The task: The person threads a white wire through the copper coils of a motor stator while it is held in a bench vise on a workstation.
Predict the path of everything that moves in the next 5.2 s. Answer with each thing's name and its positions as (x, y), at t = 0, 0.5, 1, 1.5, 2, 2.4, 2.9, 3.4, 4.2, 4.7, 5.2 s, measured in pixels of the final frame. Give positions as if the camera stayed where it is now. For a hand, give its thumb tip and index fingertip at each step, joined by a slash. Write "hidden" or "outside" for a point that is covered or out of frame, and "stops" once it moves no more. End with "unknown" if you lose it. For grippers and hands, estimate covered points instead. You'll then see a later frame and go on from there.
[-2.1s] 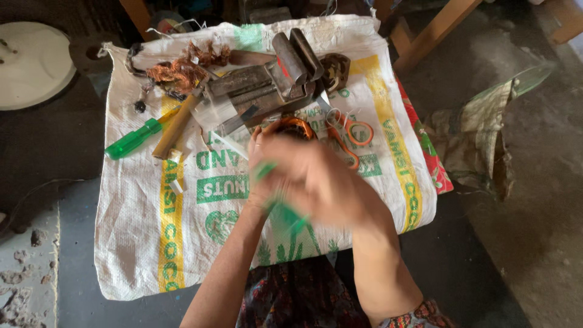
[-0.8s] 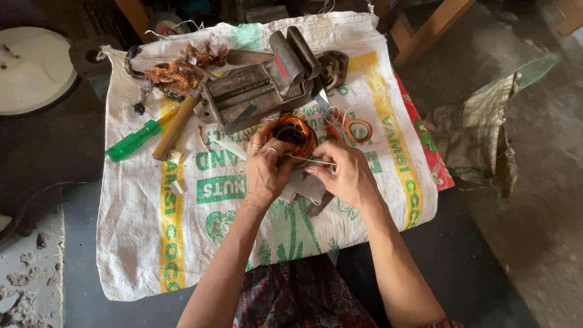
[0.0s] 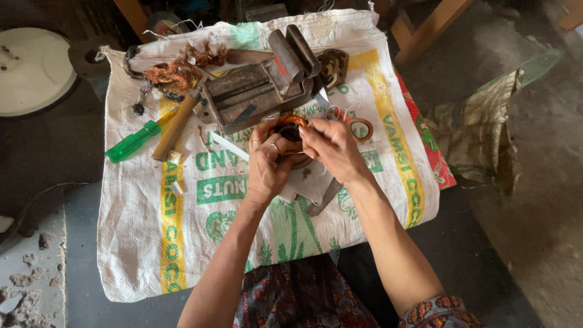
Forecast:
motor stator with copper coils: (291, 137) (293, 140) (293, 135) (294, 131) (298, 130) (300, 131) (302, 131) (297, 131) (300, 131) (302, 138) (302, 138)
white binding wire: (295, 153) (300, 157) (309, 169) (307, 169) (310, 169) (311, 168) (312, 133) (314, 132) (320, 153) (344, 199) (332, 169)
left hand: (295, 157)/(298, 147) (295, 159)/(295, 144) (292, 158)/(288, 134) (297, 158)/(289, 134) (300, 158)/(292, 140) (306, 163)/(295, 139) (308, 148)/(301, 139) (309, 148)/(305, 144) (314, 162)/(311, 135) (318, 204)/(329, 193) (337, 197)/(324, 158)
right hand: (302, 130)/(309, 147) (314, 146)/(318, 158) (306, 156)/(295, 142) (317, 152)/(298, 144) (317, 155)/(300, 141) (314, 151)/(303, 140) (316, 124)/(317, 118) (310, 122)/(311, 123) (338, 155)/(341, 156) (374, 206)/(376, 200) (332, 177)/(338, 178)

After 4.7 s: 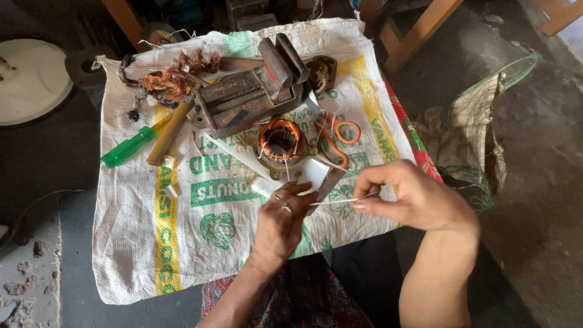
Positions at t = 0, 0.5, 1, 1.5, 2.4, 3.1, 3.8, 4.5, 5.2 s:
white binding wire: (330, 202) (316, 174) (313, 175) (306, 161) (286, 158) (284, 159) (281, 148) (288, 186) (295, 186)
left hand: (305, 208)/(315, 197) (323, 201)/(309, 163) (279, 238)/(268, 207) (290, 173)/(294, 168) (288, 182)/(265, 137) (292, 160)/(288, 144) (257, 194)/(227, 137) (336, 264)/(328, 255) (291, 182)/(276, 108)
right hand: (357, 209)/(360, 203) (316, 182)/(322, 183) (349, 142)/(354, 140) (321, 155)/(330, 154) (305, 144)/(312, 142) (301, 155)/(304, 151) (306, 128)/(309, 126) (292, 168)/(312, 173) (290, 163)/(294, 163)

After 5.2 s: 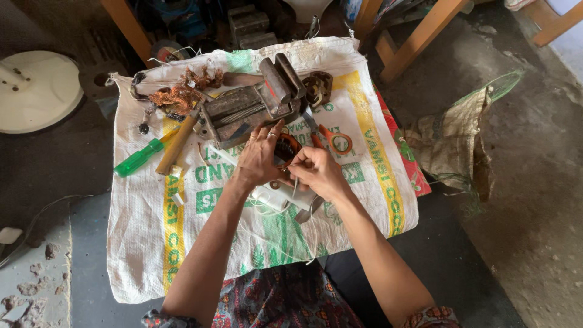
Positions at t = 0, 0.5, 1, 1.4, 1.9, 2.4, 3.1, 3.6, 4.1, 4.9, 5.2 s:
white binding wire: (294, 190) (290, 182) (291, 177) (298, 174) (291, 175) (291, 170) (302, 165) (304, 167) (305, 170) (303, 174) (305, 194)
left hand: (291, 186)/(277, 118) (291, 178)/(287, 131) (288, 179)/(288, 137) (289, 183)/(289, 132) (289, 183)/(284, 130) (287, 186)/(286, 142) (298, 163)/(287, 147) (294, 161)/(290, 155) (292, 162)/(288, 153) (285, 150)/(283, 140) (305, 195)/(313, 180)
right hand: (290, 168)/(293, 169) (293, 153)/(298, 155) (299, 147)/(309, 152) (300, 148)/(312, 151) (291, 132)/(300, 141) (290, 135)/(304, 139) (319, 130)/(323, 137) (323, 136)/(326, 143) (310, 145)/(313, 150) (328, 188)/(320, 181) (319, 197)/(314, 190)

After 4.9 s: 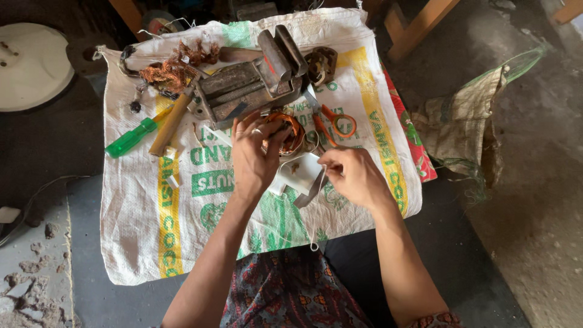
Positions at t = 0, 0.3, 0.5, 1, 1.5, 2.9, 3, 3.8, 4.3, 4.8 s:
white binding wire: (305, 159) (306, 181) (310, 187) (333, 214) (310, 161) (295, 161) (295, 161) (302, 168) (301, 171) (332, 112)
left hand: (285, 133)/(284, 123) (306, 182)/(315, 167) (299, 185)/(303, 180) (276, 159)/(280, 161) (269, 135)/(269, 134) (267, 138)/(268, 138) (267, 136)/(271, 133) (282, 98)/(273, 98) (287, 115)/(279, 104) (308, 191)/(292, 175)
right hand: (331, 175)/(323, 167) (321, 185)/(316, 178) (320, 184)/(318, 174) (338, 170)/(337, 170) (341, 167)/(342, 164) (313, 163)/(315, 161) (312, 162)/(313, 159) (310, 159)/(316, 146) (293, 119)/(284, 119) (385, 67)/(387, 64)

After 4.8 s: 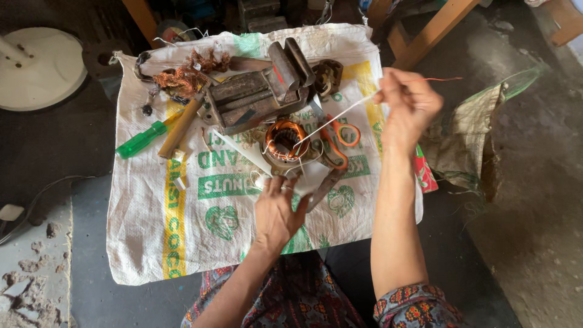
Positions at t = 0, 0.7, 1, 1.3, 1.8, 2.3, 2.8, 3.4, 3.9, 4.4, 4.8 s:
white binding wire: (335, 118) (302, 165) (303, 165) (333, 167) (293, 159) (292, 158) (295, 153) (327, 182) stops
left hand: (310, 195)/(295, 179) (287, 183)/(289, 183) (307, 210)/(295, 174) (340, 224)/(327, 200) (289, 189)/(301, 165) (287, 166)/(287, 149) (288, 158)/(289, 146) (289, 161)/(284, 148) (288, 161)/(286, 150) (296, 163)/(290, 145) (294, 156)/(290, 147)
right hand: (386, 77)/(388, 74) (309, 171)/(316, 169) (304, 180)/(306, 184) (327, 141)/(332, 146) (291, 164)/(296, 151) (297, 158)/(300, 153) (298, 158)/(300, 159) (278, 153)/(289, 149) (289, 146)/(295, 147) (279, 137)/(290, 136) (280, 137)/(290, 136)

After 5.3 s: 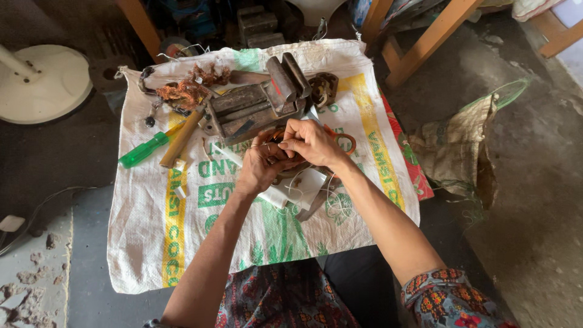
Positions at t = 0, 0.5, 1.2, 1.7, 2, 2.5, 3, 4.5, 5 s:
white binding wire: (328, 190) (328, 184) (311, 166) (302, 165) (294, 168) (305, 163) (298, 155) (326, 125) (302, 144)
right hand: (277, 145)/(288, 145) (280, 157)/(292, 148) (324, 148)/(322, 147) (297, 183)/(296, 174) (307, 168)/(305, 160) (298, 180)/(301, 175) (308, 157)/(309, 153) (392, 85)/(393, 75) (325, 118)/(321, 113)

